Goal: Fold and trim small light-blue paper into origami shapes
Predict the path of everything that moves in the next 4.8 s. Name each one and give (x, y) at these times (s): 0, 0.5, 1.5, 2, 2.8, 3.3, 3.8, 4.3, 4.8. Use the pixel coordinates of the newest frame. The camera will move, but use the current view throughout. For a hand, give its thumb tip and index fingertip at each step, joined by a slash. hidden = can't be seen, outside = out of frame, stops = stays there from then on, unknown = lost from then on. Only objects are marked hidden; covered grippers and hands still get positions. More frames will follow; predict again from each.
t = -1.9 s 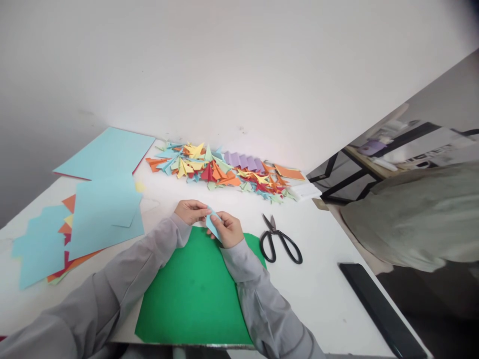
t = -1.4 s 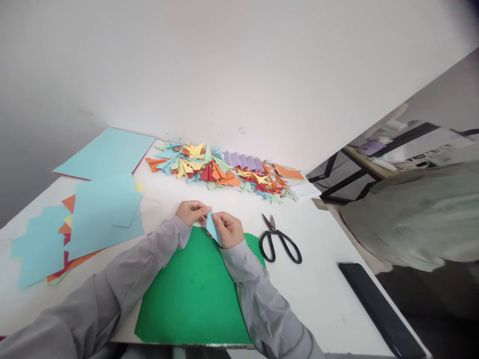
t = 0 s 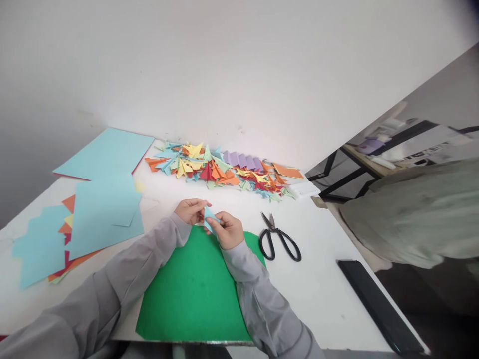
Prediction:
left hand: (209, 203)/(210, 207) (215, 218)/(213, 212) (215, 221)/(213, 213) (216, 231)/(214, 217) (215, 217)/(207, 213) (214, 217)/(209, 214) (217, 216)/(212, 217) (213, 212)/(209, 208) (219, 219)/(209, 212)
right hand: (207, 218)/(209, 222) (212, 212)/(213, 218) (215, 211)/(214, 213) (218, 211)/(216, 212) (215, 211)/(215, 213) (212, 213)/(214, 219) (216, 211)/(221, 221) (219, 211)/(216, 221) (223, 224)/(215, 221)

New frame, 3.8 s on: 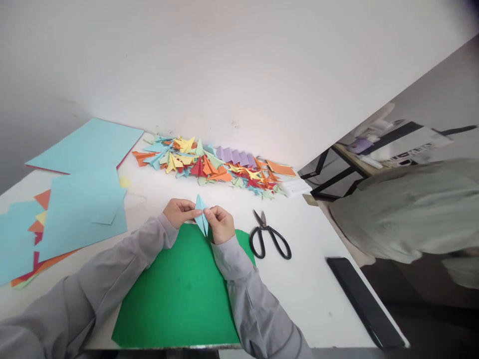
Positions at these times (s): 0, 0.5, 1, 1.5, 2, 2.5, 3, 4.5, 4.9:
left hand: (205, 213)/(201, 214) (202, 209)/(198, 205) (208, 216)/(198, 209) (210, 220)/(199, 214) (210, 222)/(201, 215) (211, 225)/(201, 217) (210, 221)/(201, 217) stops
right hand: (205, 208)/(210, 219) (209, 209)/(206, 219) (213, 222)/(204, 219) (208, 224)/(204, 222) (210, 215)/(213, 219) stops

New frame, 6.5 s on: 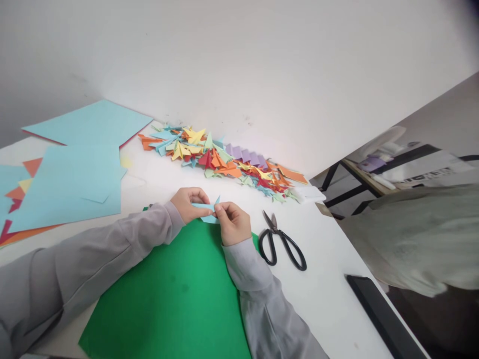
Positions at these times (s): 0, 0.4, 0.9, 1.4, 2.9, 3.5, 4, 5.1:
small light-blue origami paper: (209, 210) (209, 211) (208, 209) (210, 208) (210, 208) (210, 215) (209, 211) (217, 200)
left hand: (214, 213)/(207, 204) (213, 213)/(207, 204) (211, 214)/(209, 201) (212, 209)/(210, 202) (218, 212)/(212, 196) (218, 217)/(217, 200) (217, 217)/(215, 197) (205, 208)/(218, 204)
right hand: (215, 204)/(213, 211) (214, 204)/(213, 212) (213, 206)/(216, 212) (214, 204)/(216, 211) (217, 201)/(223, 217) (212, 203)/(214, 224) (216, 201)/(216, 223) (220, 199)/(214, 212)

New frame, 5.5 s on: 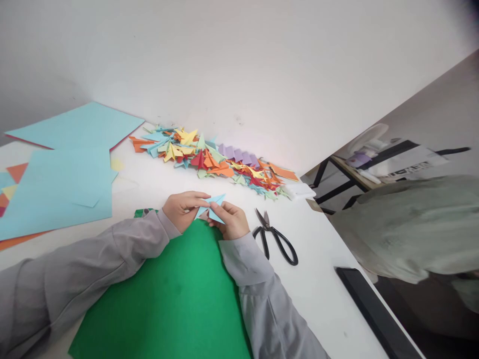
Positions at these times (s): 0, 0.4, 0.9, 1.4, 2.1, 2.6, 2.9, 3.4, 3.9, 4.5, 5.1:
left hand: (200, 206)/(211, 208) (200, 209)/(214, 209) (210, 213)/(216, 212) (211, 205)/(205, 205) (213, 208)/(199, 203) (210, 203)/(199, 202) (211, 204)/(198, 202) (212, 209)/(199, 203) (211, 209)/(198, 202) (208, 200)/(199, 193) (207, 198)/(199, 196)
right hand: (213, 201)/(213, 212) (214, 201)/(217, 212) (213, 204)/(211, 209) (209, 207)/(209, 209) (209, 206)/(207, 210) (203, 211)/(205, 216) (203, 211)/(206, 215) (204, 212)/(205, 214) (206, 208)/(203, 215) (201, 213)/(202, 220) (201, 212)/(202, 220)

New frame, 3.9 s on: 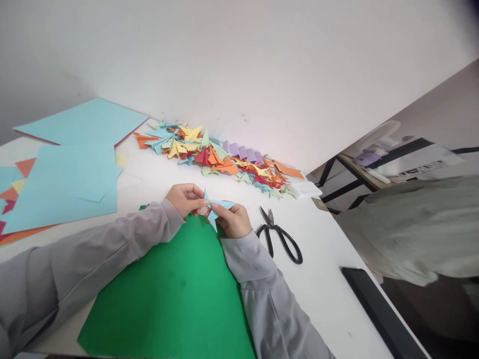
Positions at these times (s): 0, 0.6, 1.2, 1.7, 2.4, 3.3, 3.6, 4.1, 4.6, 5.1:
left hand: (216, 205)/(202, 199) (213, 196)/(203, 190) (211, 194)/(203, 192) (214, 208)/(206, 195) (214, 209)/(216, 196) (215, 204)/(213, 196) (215, 202)/(209, 189) (212, 198)/(208, 192) (210, 187)/(206, 189) (215, 203)/(209, 196)

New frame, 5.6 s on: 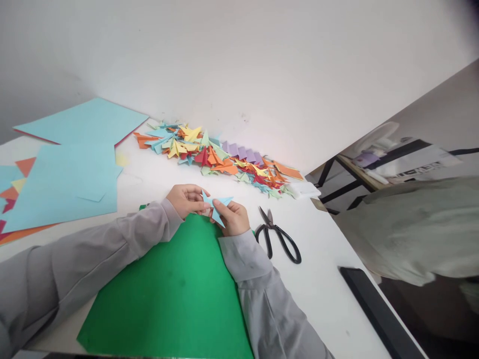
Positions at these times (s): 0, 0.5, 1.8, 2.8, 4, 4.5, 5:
small light-blue origami paper: (216, 207) (216, 208) (213, 193) (206, 195) (206, 194) (209, 201) (209, 203)
left hand: (215, 209)/(209, 198) (212, 211)/(209, 199) (210, 201)/(215, 191) (212, 205)/(207, 194) (211, 199)/(208, 193) (209, 212)/(212, 200) (211, 213)/(212, 199)
right hand: (213, 199)/(212, 209) (210, 203)/(210, 214) (218, 197)/(220, 197) (205, 209)/(213, 206) (206, 212)/(200, 211) (212, 199)/(214, 208) (214, 199)/(215, 212)

